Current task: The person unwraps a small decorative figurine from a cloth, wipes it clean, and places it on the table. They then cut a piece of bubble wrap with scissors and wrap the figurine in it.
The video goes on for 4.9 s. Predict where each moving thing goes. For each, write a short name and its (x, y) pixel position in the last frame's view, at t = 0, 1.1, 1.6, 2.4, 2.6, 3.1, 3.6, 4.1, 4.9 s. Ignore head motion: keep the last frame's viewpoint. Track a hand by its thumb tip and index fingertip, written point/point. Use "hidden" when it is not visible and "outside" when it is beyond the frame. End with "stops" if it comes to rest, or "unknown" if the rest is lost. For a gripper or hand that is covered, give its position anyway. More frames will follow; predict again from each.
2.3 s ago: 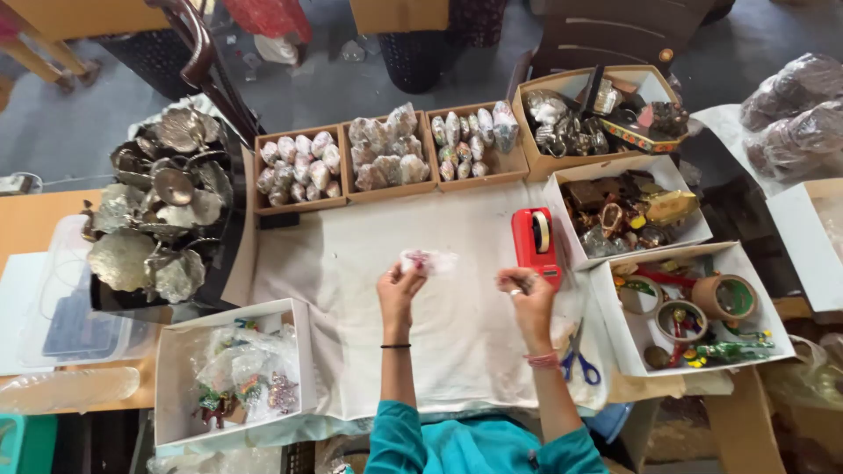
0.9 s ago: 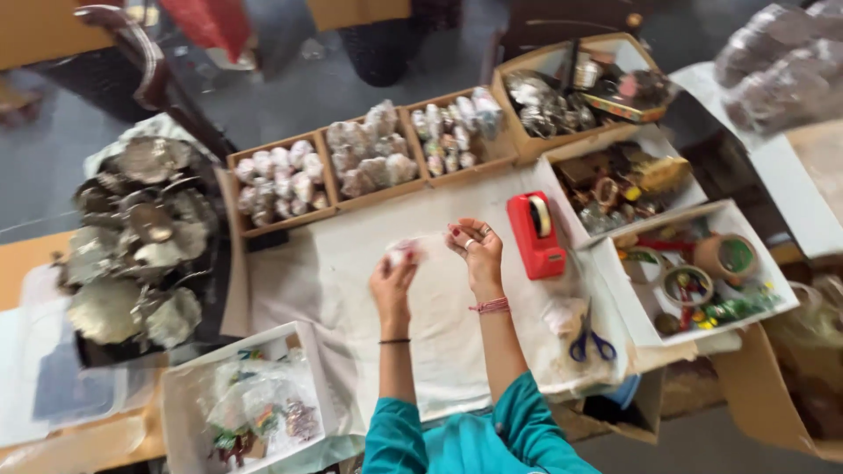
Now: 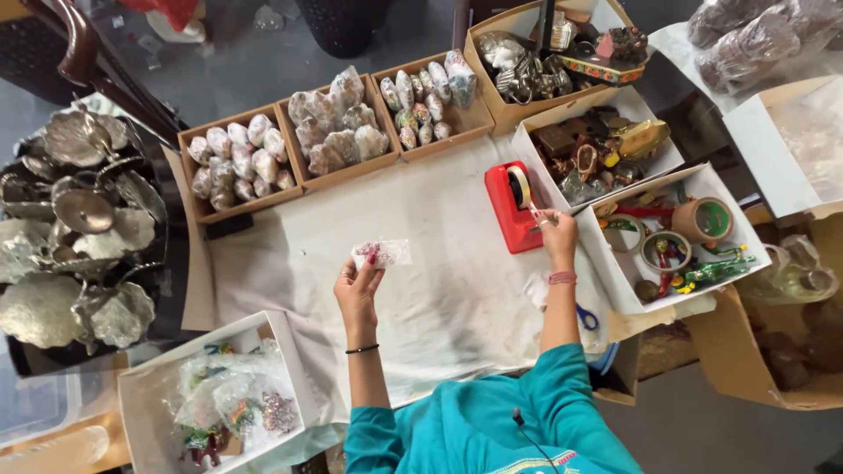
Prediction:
small bubble-wrapped figurine: (379, 253) (392, 262) (392, 262) (385, 269) (386, 271) (387, 273) (387, 276) (380, 284) (388, 269)
strip of clear tape: (533, 209) (539, 236) (539, 258) hidden hidden hidden hidden hidden hidden
left hand: (368, 261)/(364, 251) (379, 266)/(377, 255) (379, 264)/(376, 254) (395, 276)/(378, 257) (397, 281)/(380, 257) (400, 285)/(381, 260) (402, 287)/(383, 263) (384, 296)/(378, 276) (378, 280)/(370, 265)
right hand: (536, 215)/(536, 215) (548, 237)/(541, 237) (531, 253)/(528, 252) (404, 271)/(398, 267) (406, 274)/(401, 270) (409, 277)/(406, 274) (402, 279)/(405, 271) (393, 289)/(409, 271) (437, 247)/(408, 246)

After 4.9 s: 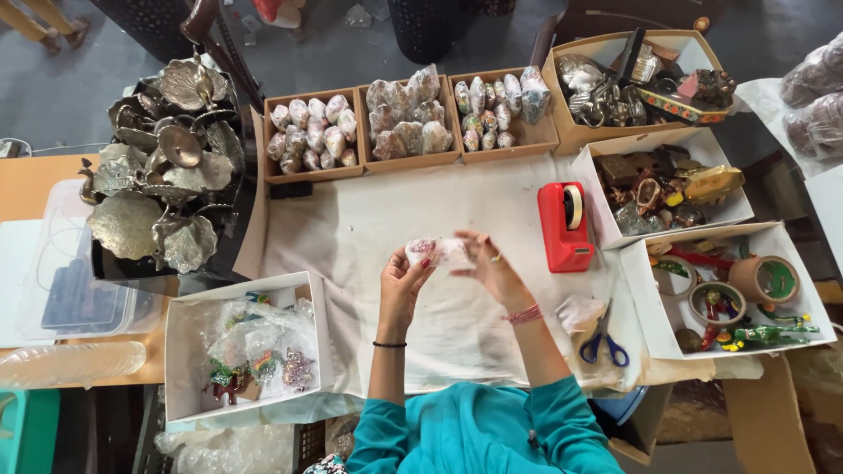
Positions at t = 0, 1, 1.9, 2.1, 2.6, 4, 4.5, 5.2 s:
small bubble-wrapped figurine: (435, 252) (432, 258) (439, 267) (440, 270) (427, 264) (441, 268) (426, 269) (418, 271)
left hand: (423, 260)/(419, 245) (423, 255)/(428, 251) (431, 268)/(441, 259) (433, 268)/(439, 264) (421, 263)/(427, 253) (438, 273)/(442, 259) (428, 271)/(428, 250) (417, 266)/(423, 256)
right hand: (487, 238)/(457, 234) (430, 264)/(425, 258) (445, 265)/(432, 264) (444, 268)/(433, 258) (422, 269)/(433, 253) (448, 255)/(443, 247) (443, 269)/(433, 259) (435, 286)/(426, 272)

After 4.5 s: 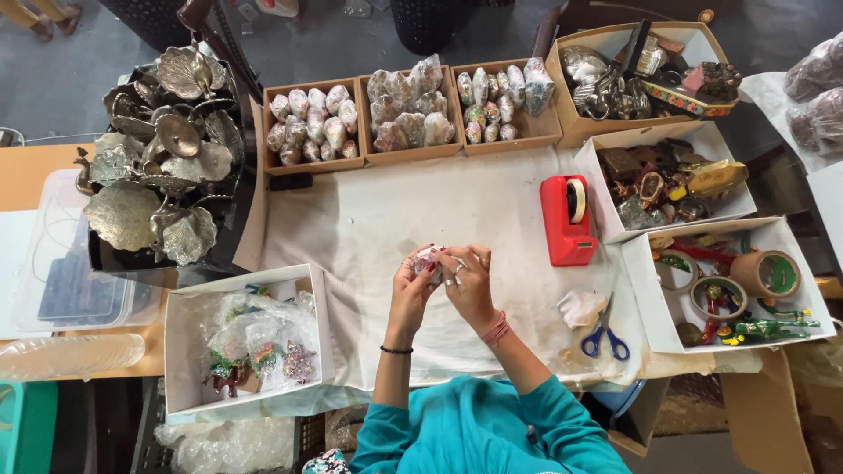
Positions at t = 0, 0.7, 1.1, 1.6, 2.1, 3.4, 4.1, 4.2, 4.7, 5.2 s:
small bubble-wrapped figurine: (427, 265) (419, 267) (420, 266) (445, 271) (445, 270) (449, 267) (451, 276) stops
left hand: (429, 266)/(429, 246) (419, 262)/(425, 251) (415, 259)/(426, 248) (436, 262)/(449, 252) (442, 266)/(453, 259) (434, 265)/(441, 252) (441, 269)/(454, 261) (436, 269)/(453, 260) (445, 273)/(459, 269) (449, 272)/(459, 268)
right hand: (444, 265)/(434, 254) (436, 282)/(427, 267) (458, 260)/(456, 257) (448, 265)/(451, 258) (477, 252)/(476, 244) (455, 265)/(458, 265) (464, 277)/(454, 251) (465, 279)/(455, 253) (464, 273)/(463, 253) (466, 265)/(465, 259)

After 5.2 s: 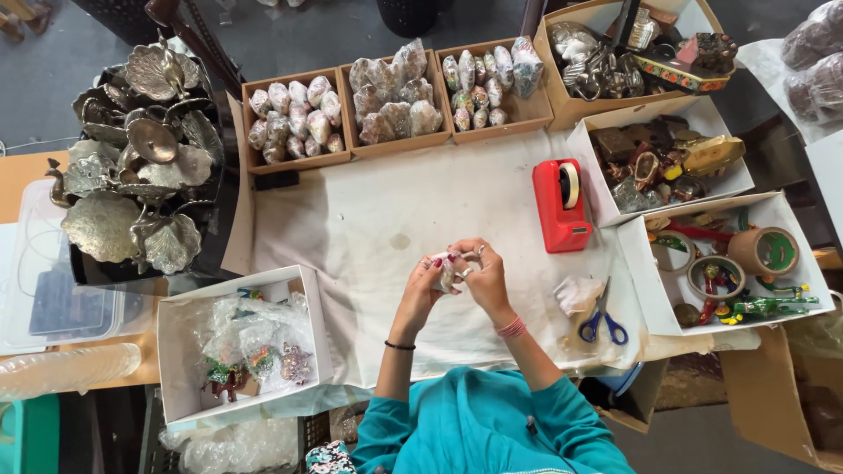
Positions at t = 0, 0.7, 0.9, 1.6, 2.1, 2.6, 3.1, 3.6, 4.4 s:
small bubble-wrapped figurine: (447, 270) (429, 267) (427, 265) (412, 256) (410, 261) (418, 264) (429, 263) (439, 267) (439, 274)
strip of clear tape: hidden hidden hidden hidden (582, 212) (582, 244) (502, 250) hidden hidden
left hand: (438, 265)/(448, 260) (417, 261)/(429, 250) (413, 259)/(425, 249) (409, 248)/(416, 241) (406, 253)/(411, 247) (414, 255)/(420, 249) (425, 258)/(426, 247) (442, 267)/(438, 255) (434, 264)/(435, 259)
right hand: (455, 257)/(453, 251) (440, 268)/(431, 259) (443, 275)/(429, 260) (574, 218)/(589, 211) (587, 221)/(586, 221) (580, 242)/(579, 240) (507, 254)/(501, 246) (456, 266)/(457, 242) (447, 273)/(453, 258)

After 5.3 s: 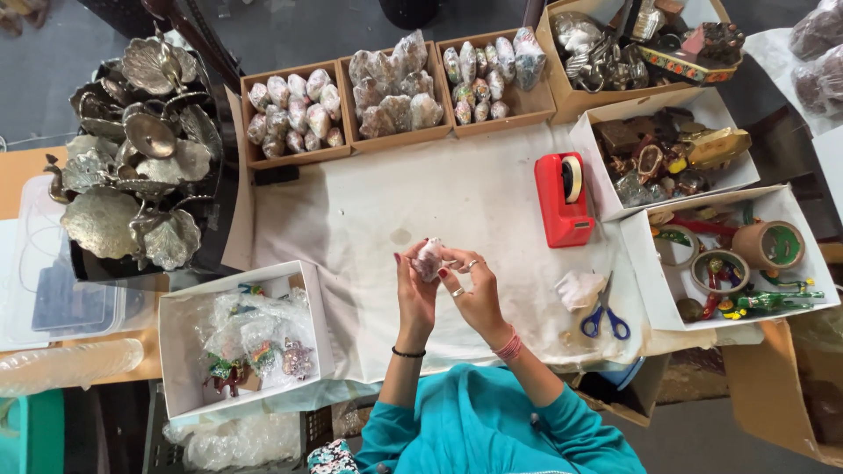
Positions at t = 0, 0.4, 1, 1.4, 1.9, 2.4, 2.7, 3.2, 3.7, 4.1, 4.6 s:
small bubble-wrapped figurine: (428, 259) (439, 243) (429, 231) (433, 224) (436, 224) (430, 237) (424, 242) (423, 246) (428, 234) (423, 236) (475, 188)
left hand: (401, 256)/(429, 244) (425, 257)/(415, 232) (422, 243)/(416, 222) (421, 234)/(420, 219) (412, 237)/(417, 224) (431, 250)/(406, 218) (423, 255)/(407, 218) (425, 259)/(410, 226) (403, 252)/(417, 235) (400, 237)/(413, 232) (422, 265)/(396, 252)
right hand: (441, 270)/(444, 251) (452, 254)/(452, 227) (449, 238)/(450, 215) (452, 230)/(459, 197) (450, 229)/(451, 207) (446, 239)/(441, 220) (439, 261)/(434, 217) (429, 266)/(427, 221) (437, 252)/(439, 215) (434, 255)/(440, 207) (478, 197)/(485, 180)

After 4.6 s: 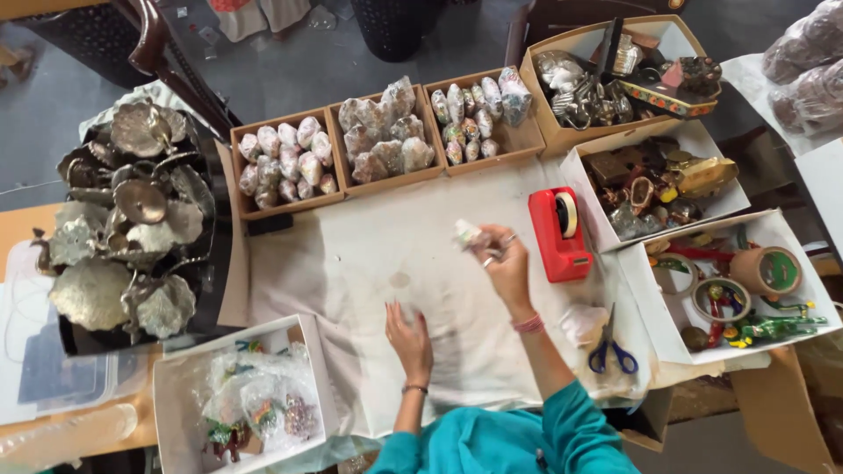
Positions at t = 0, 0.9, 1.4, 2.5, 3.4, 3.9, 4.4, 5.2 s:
small bubble-wrapped figurine: (472, 237) (505, 146) (492, 135) stops
left hand: (421, 314)/(395, 301) (434, 339)/(411, 321) (437, 338)/(414, 320) (433, 343)/(417, 321) (434, 336)/(416, 316) (432, 345)/(413, 324) (433, 348)/(413, 328) (254, 404)/(213, 410)
right hand: (474, 246)/(481, 229) (502, 150)/(509, 142) (505, 142)/(515, 121) outside (463, 164)/(470, 152) (470, 160)/(467, 157) (494, 171)/(490, 163) (479, 371)/(475, 364)

